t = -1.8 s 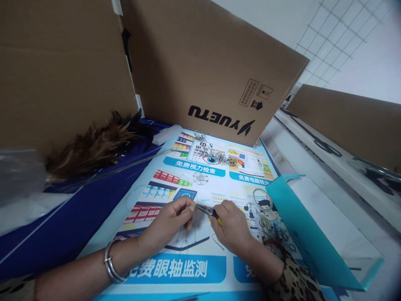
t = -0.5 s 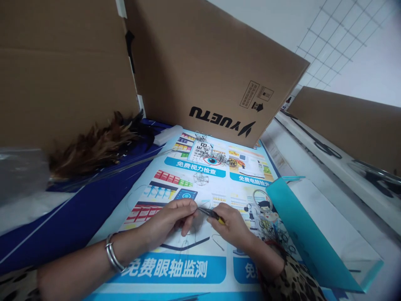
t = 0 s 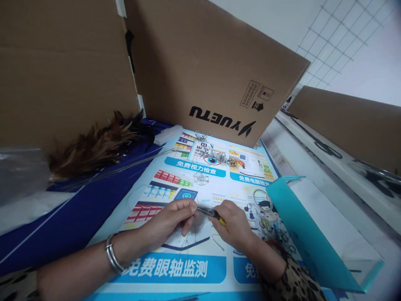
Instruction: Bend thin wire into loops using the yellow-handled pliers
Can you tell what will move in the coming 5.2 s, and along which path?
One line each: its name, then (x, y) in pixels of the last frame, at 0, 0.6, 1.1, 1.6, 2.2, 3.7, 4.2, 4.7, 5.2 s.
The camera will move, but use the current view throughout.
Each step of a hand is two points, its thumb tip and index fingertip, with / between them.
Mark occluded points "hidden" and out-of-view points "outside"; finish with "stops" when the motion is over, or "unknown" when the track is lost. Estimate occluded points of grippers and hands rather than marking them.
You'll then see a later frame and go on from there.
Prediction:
left hand: (198, 205)/(196, 216) (199, 207)/(197, 215) (198, 203)/(198, 213) (198, 205)/(200, 212) (199, 207)/(199, 215) (199, 206)/(197, 214) (196, 202)/(196, 208) stops
right hand: (212, 219)/(215, 216) (215, 217)/(217, 216) (215, 215)/(216, 211) (218, 214)/(218, 212) (217, 214)/(218, 214) (208, 222)/(214, 205) (215, 216)/(216, 209) (215, 216)/(217, 212) (219, 220)/(224, 222)

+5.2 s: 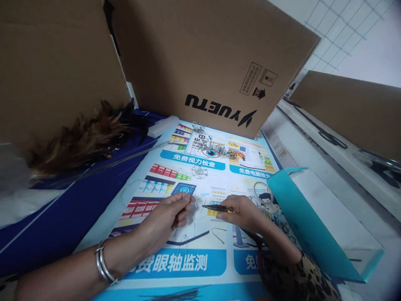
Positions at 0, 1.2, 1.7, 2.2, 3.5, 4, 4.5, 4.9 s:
yellow-handled pliers: (219, 207) (214, 207) (216, 211) (216, 206) (208, 209) (205, 212) (207, 210) (207, 209)
thin silver wire loop: (195, 207) (193, 206) (196, 215) (192, 215) (199, 224) (198, 228) (198, 222) (196, 221)
left hand: (192, 196)/(192, 204) (191, 195)/(190, 200) (199, 202)/(195, 205) (196, 198)/(190, 206) (205, 212)/(197, 221) (204, 213)/(198, 221) (203, 211)/(195, 224) (200, 208)/(193, 219)
right hand: (219, 215)/(223, 216) (212, 214)/(219, 217) (215, 219)/(221, 219) (214, 214)/(221, 216) (203, 217)/(206, 218) (203, 222)/(206, 226) (204, 219)/(210, 223) (203, 217)/(211, 223)

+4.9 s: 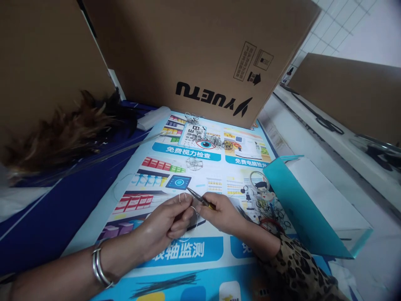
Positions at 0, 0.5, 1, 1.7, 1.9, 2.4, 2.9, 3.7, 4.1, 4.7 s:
yellow-handled pliers: (202, 200) (202, 193) (203, 194) (204, 200) (205, 200) (208, 195) (207, 198) (208, 198) (212, 197) (211, 204)
thin silver wire loop: (191, 212) (193, 213) (190, 214) (186, 207) (186, 205) (190, 205) (189, 209) (186, 205) (185, 202) (186, 208)
left hand: (194, 199)/(187, 210) (193, 195)/(192, 210) (190, 194)/(191, 208) (189, 191)/(186, 202) (190, 192)/(189, 201) (193, 193)/(195, 199) (196, 197)/(194, 204) (190, 190)/(193, 199) (189, 189)/(191, 198) (192, 192)/(192, 202)
right hand: (198, 208)/(206, 213) (198, 200)/(205, 205) (199, 202)/(204, 207) (201, 208)/(203, 212) (202, 206)/(206, 212) (207, 201)/(207, 202) (205, 203)/(205, 205) (205, 204)/(208, 206) (212, 205)/(215, 201) (211, 212)/(214, 209)

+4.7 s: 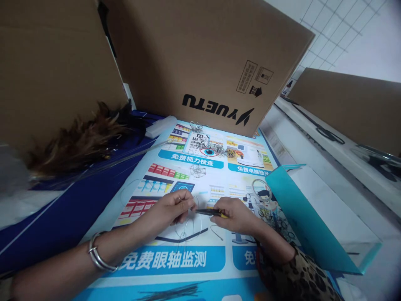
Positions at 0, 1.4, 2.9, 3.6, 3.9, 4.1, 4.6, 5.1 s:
left hand: (196, 198)/(195, 209) (195, 198)/(195, 203) (191, 197)/(192, 199) (191, 206)/(196, 203) (191, 206)/(196, 203) (191, 207)/(196, 200) (193, 201)/(196, 202) (194, 202)/(196, 203)
right hand: (214, 219)/(216, 217) (214, 211)/(221, 216) (209, 216)/(215, 216) (209, 218)/(211, 213) (210, 217)/(212, 214) (210, 216)/(214, 215) (209, 219)/(210, 215) (208, 220)/(212, 219)

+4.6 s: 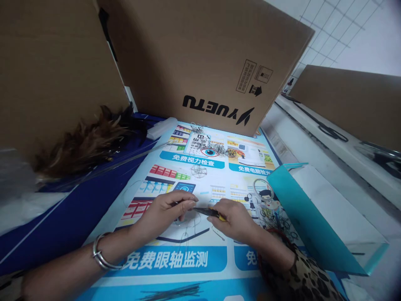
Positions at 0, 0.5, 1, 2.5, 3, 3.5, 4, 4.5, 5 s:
yellow-handled pliers: (211, 212) (210, 214) (210, 215) (210, 218) (213, 208) (216, 203) (217, 202) (215, 202) (222, 195)
thin silver wire loop: (189, 217) (189, 219) (189, 220) (189, 221) (196, 208) (198, 198) (198, 192) (196, 192) (195, 197)
left hand: (194, 202)/(196, 202) (194, 202)/(197, 204) (195, 202)/(197, 205) (193, 204)/(194, 206) (191, 200)/(194, 200) (191, 198)/(193, 201) (191, 198)/(193, 195) (191, 196)/(192, 193) (193, 196)/(192, 200)
right hand: (210, 220)/(212, 215) (209, 220)/(214, 219) (209, 223)/(213, 221) (208, 226)/(212, 225) (211, 214)/(220, 220) (213, 210)/(223, 216) (214, 207)/(223, 214) (213, 209)/(222, 215) (218, 202)/(223, 208)

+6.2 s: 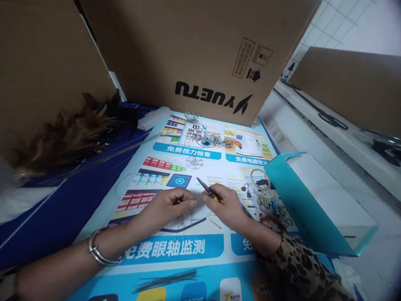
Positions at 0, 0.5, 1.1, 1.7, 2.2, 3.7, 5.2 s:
yellow-handled pliers: (209, 191) (221, 189) (202, 227) (208, 223) (205, 228) (218, 187) (215, 195)
thin silver wire loop: (195, 203) (183, 184) (187, 187) (187, 186) (189, 185) (193, 191) (191, 200)
left hand: (195, 203)/(193, 206) (177, 179)/(177, 184) (180, 183)/(181, 187) (181, 184)/(181, 188) (181, 185)/(182, 188) (186, 187)/(184, 196) (187, 194)/(185, 199)
right hand: (205, 197)/(204, 198) (219, 197)/(221, 195) (203, 235)/(215, 228) (208, 231)/(218, 224) (206, 235)/(218, 229) (216, 192)/(217, 195) (211, 200)/(213, 200)

